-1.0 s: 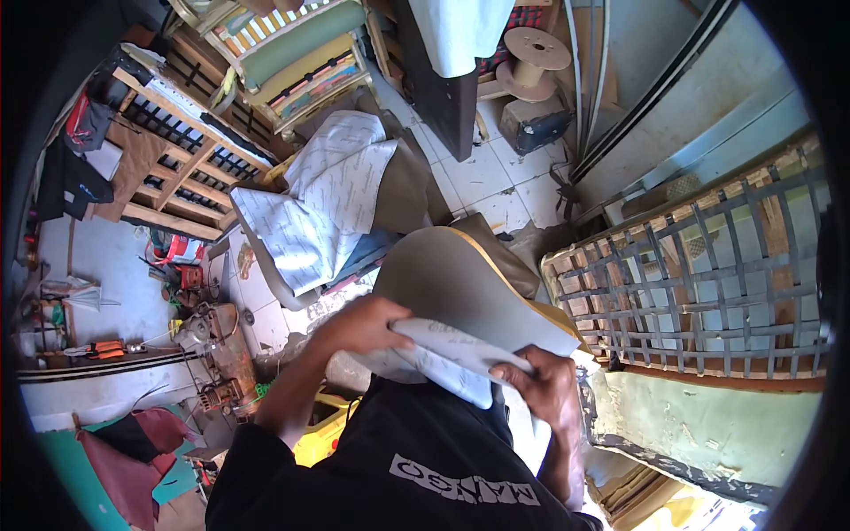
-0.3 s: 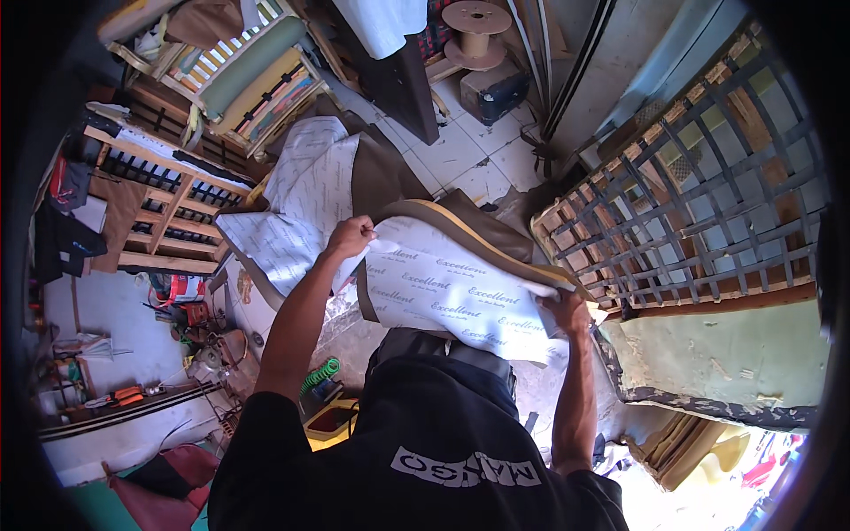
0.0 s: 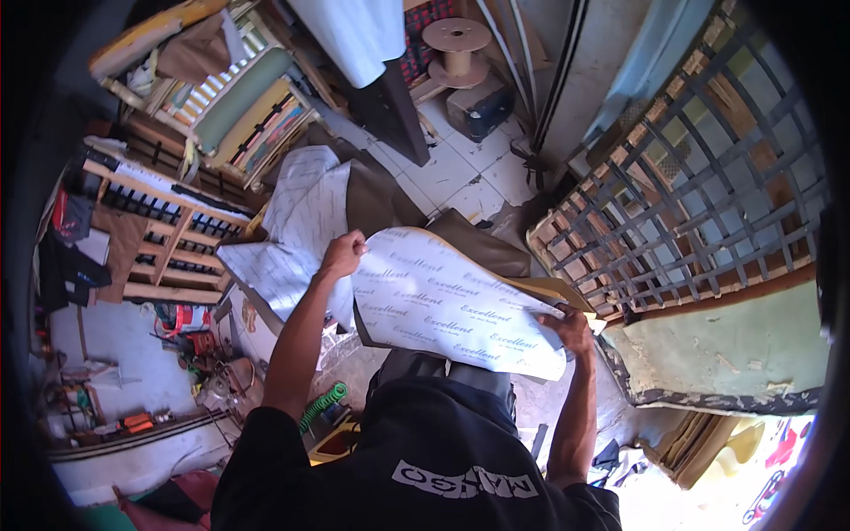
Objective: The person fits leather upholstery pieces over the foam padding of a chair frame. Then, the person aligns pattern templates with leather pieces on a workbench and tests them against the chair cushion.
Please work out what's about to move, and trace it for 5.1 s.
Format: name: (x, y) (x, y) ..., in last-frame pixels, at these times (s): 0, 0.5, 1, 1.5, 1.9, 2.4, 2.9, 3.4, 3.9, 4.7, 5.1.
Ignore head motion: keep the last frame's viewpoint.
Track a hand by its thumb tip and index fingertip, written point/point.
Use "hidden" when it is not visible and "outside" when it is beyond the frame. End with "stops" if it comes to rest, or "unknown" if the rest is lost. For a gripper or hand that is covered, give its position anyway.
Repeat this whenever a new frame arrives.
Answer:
leather piece with white printed backing: (454, 303) (433, 356) (432, 362) (414, 336) (278, 158) (394, 166) stops
curved grey-brown leather side panel: hidden hidden hidden hidden (476, 277) (449, 295) (456, 298) (424, 285) (457, 290) (477, 297) (460, 410)
small white-backed leather piece: hidden hidden hidden hidden hidden (369, 333) (369, 333) (373, 329) (379, 268) (361, 261) (341, 382)
left hand: (365, 244)/(361, 242) (361, 276)/(358, 273) (347, 274)/(344, 272) (335, 253)/(336, 246) (211, 212)/(192, 206) (380, 281)/(369, 267) (377, 289)/(369, 278) (384, 283)/(376, 274) (394, 210)/(391, 206) (382, 209)/(379, 202) (358, 355)/(355, 348)
right hand: (540, 317)/(548, 308) (528, 355)/(534, 351) (541, 348)/(546, 350) (547, 343)/(552, 341) (545, 336)/(561, 322) (548, 339)/(557, 336) (548, 345)/(559, 339) (564, 343)/(575, 345) (548, 353)/(549, 364) (494, 359)/(506, 371) (442, 377)/(460, 406)

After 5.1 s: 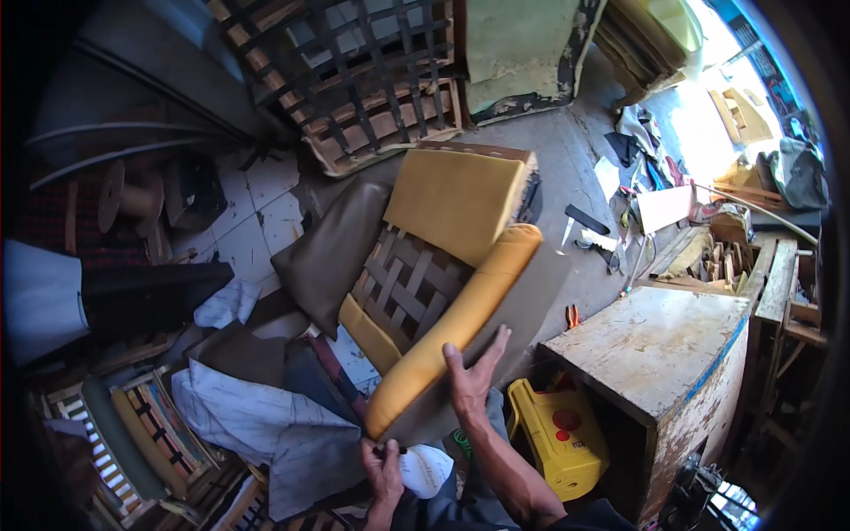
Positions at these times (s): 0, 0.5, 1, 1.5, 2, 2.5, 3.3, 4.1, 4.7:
curved grey-brown leather side panel: (511, 325) (586, 244) hidden hidden hidden hidden hidden (637, 376) (637, 376)
small white-backed leather piece: (425, 470) (522, 369) (443, 420) (372, 433) (414, 429) (421, 431) (425, 459) outside (717, 528)
long brown leather piece with white backing: (246, 353) (246, 353) (246, 353) (246, 353) (246, 353) (265, 346) (293, 408) outside (689, 483)
left hand: (394, 438)/(385, 438) (540, 352)/(535, 353) (421, 404)/(420, 407) (361, 397)/(366, 401) (282, 369)/(275, 362) (251, 395)/(240, 381) (321, 461)/(321, 450) outside (631, 443)/(644, 415)
right hand: (451, 343)/(507, 324) (545, 279)/(562, 259) (543, 298)/(560, 271) (453, 398)/(453, 366) (416, 417)/(424, 410) (426, 418)/(434, 409) (435, 450)/(438, 444) outside (719, 518)/(726, 516)

